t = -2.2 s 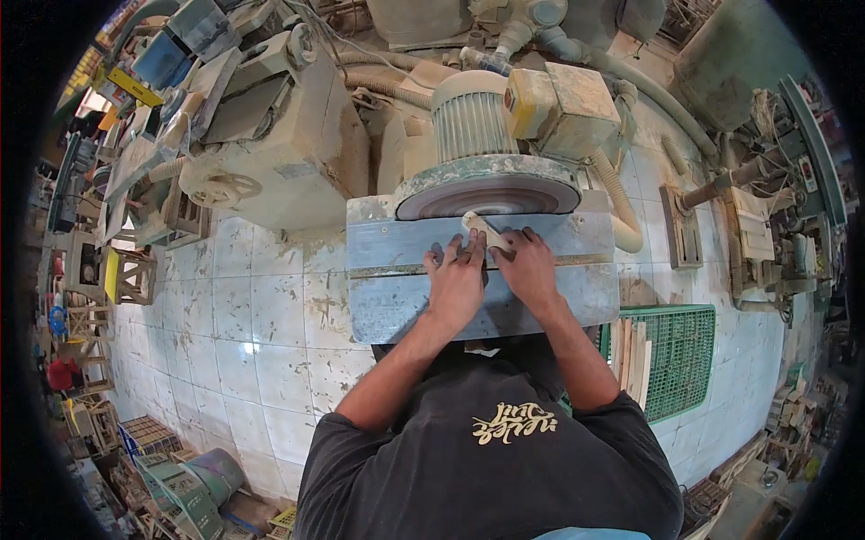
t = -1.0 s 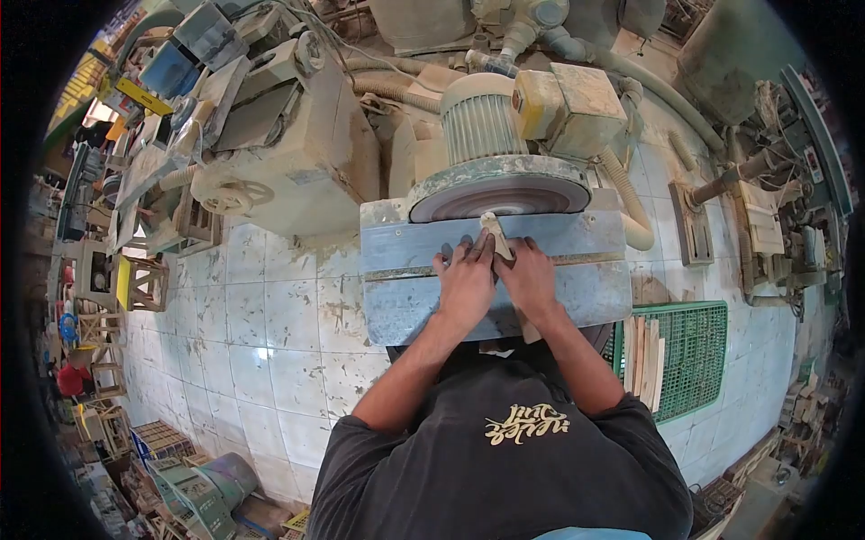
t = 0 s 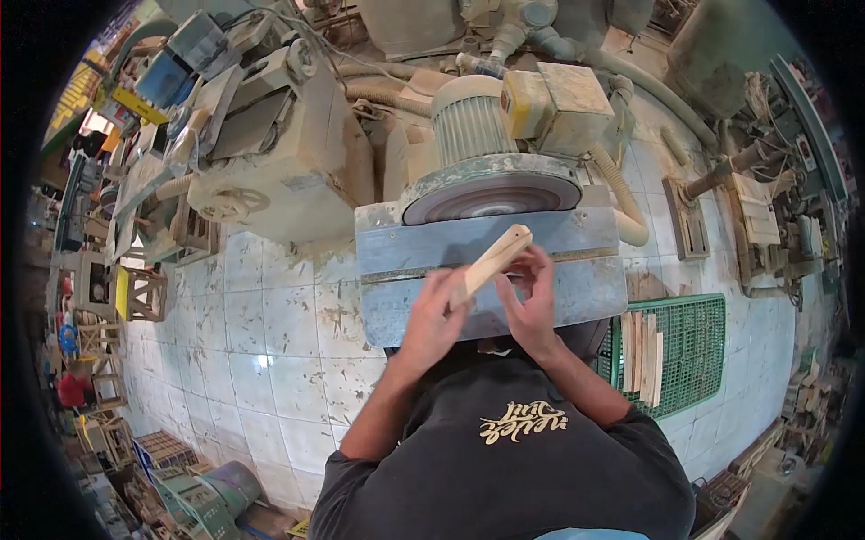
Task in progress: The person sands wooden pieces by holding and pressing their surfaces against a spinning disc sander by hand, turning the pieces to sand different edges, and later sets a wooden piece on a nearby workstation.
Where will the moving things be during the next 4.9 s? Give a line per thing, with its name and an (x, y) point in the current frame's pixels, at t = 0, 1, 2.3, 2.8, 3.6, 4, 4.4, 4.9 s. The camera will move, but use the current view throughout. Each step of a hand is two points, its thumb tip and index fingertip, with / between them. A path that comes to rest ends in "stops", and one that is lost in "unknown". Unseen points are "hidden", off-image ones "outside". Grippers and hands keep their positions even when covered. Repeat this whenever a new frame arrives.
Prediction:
light wooden slat: (487, 266) (438, 251) (484, 251) (473, 284) (461, 275) (478, 247) (487, 290) (491, 285)
left hand: (476, 307)/(472, 272) (413, 286)/(408, 271) (478, 275)/(482, 238) (471, 283)/(466, 250) (461, 297)/(450, 280) (490, 299)/(478, 290) (493, 333)/(486, 291) (490, 337)/(478, 323)
right hand: (495, 286)/(512, 252) (455, 260)/(465, 233) (509, 251)/(497, 224) (476, 260)/(475, 238) (449, 263)/(466, 236) (492, 260)/(485, 229) (497, 306)/(483, 278) (503, 297)/(477, 270)

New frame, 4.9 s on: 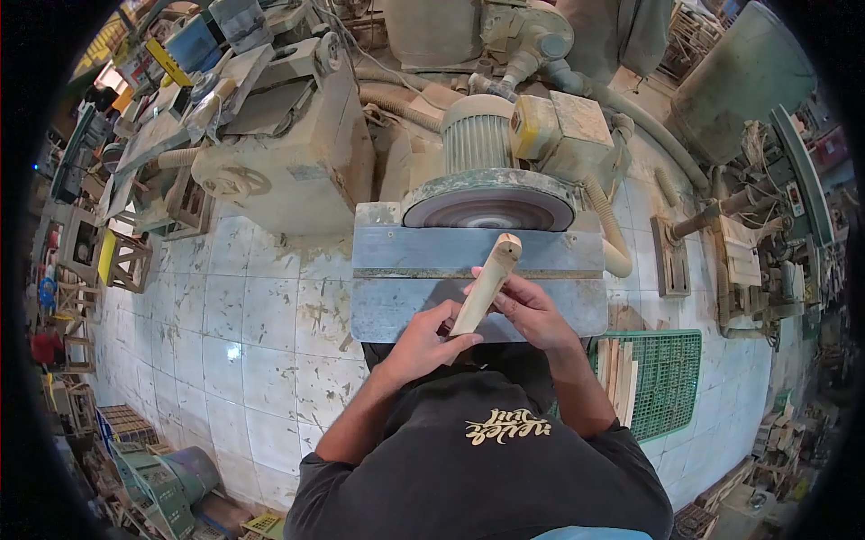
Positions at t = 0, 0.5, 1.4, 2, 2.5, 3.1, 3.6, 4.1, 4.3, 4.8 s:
light wooden slat: (484, 288) (506, 301) (137, 161) (163, 122) (163, 117) (163, 125) stops
yellow try square with black handle: (168, 69) (168, 69) (168, 69) (168, 69) (168, 69) (193, 22) (269, 10) (279, 78) (279, 83) (336, 110)
left hand: (477, 338)/(466, 324) (486, 338)/(485, 320) (149, 171)/(138, 172) (165, 139)/(159, 135) (170, 113)/(159, 110) (169, 70)/(168, 74) (213, 57)/(212, 53) (219, 62)/(222, 60) (233, 68)/(232, 67) (306, 90)/(305, 68)
right hand: (495, 298)/(473, 272) (495, 337)/(490, 313) (473, 369)/(467, 355) (467, 360)/(463, 347) (472, 357)/(467, 341) (485, 353)/(479, 338) (492, 357)/(487, 340) (498, 353)/(495, 336) (500, 354)/(496, 337) (508, 348)/(503, 331)

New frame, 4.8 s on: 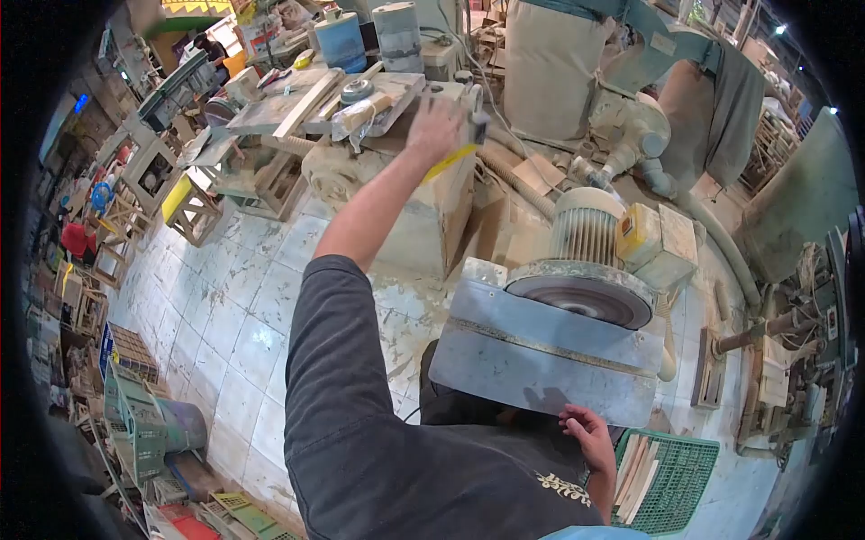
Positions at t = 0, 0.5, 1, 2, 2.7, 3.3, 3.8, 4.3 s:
yellow try square with black handle: (456, 157) (469, 250) (469, 250) (469, 250) (457, 270) (452, 273) (398, 235) (366, 45)
left hand: (451, 135)/(453, 112) (426, 266)/(423, 252) (393, 337)/(394, 338) (473, 277)/(464, 270) (470, 285)/(460, 287) (444, 307)/(442, 312) (364, 253)/(351, 231) (371, 44)/(351, 41)
right hand: (568, 422)/(566, 406) (572, 429)/(567, 416) (588, 442)/(584, 434) (548, 441)/(591, 417) (552, 434)/(578, 417) (546, 436)/(557, 423) (553, 465)/(557, 453) (555, 453)/(568, 434)

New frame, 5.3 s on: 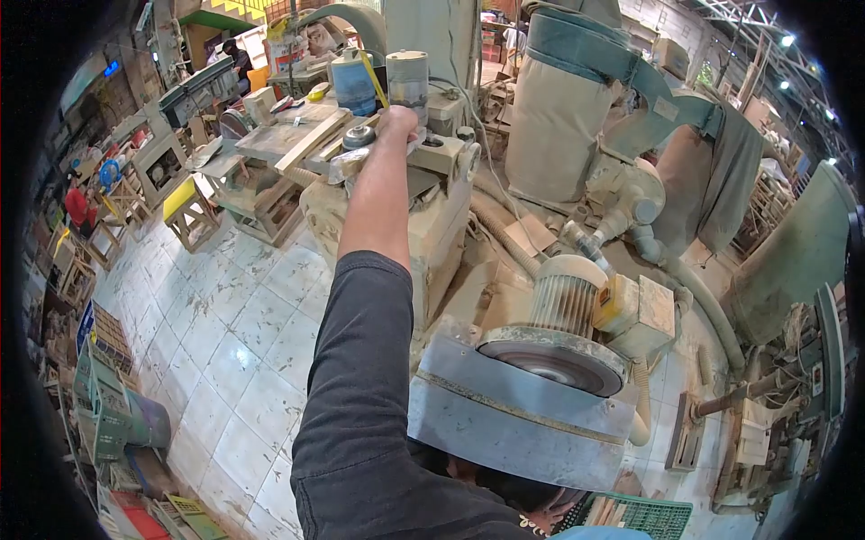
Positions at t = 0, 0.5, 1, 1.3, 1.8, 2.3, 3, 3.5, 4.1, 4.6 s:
light wooden slat: hidden hidden hidden hidden hidden (596, 531) (608, 475) (573, 465) (527, 453) (502, 422)
left hand: (407, 118)/(407, 127) (410, 105)/(373, 100) (378, 84)/(381, 89) (377, 68)/(375, 59) (413, 346)/(414, 332) (515, 430)/(530, 429) (576, 493)/(591, 461) (518, 461)/(525, 441) (522, 414)/(531, 409) (505, 401)/(511, 380)
right hand: (515, 500)/(557, 485) (512, 503)/(567, 493) (512, 504)/(563, 490) (521, 510)/(565, 490) (610, 529)/(617, 531) (586, 523)/(600, 520) (607, 482)/(614, 460) (618, 478)/(628, 457) (521, 458)/(534, 424) (497, 414)/(517, 385)

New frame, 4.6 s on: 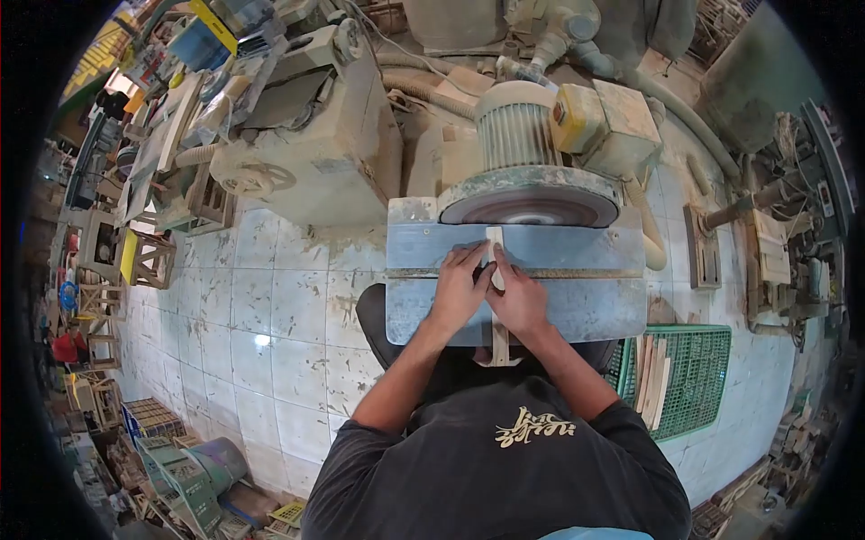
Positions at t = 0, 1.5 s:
right hand: (489, 285)/(497, 245) (498, 295)/(510, 259)

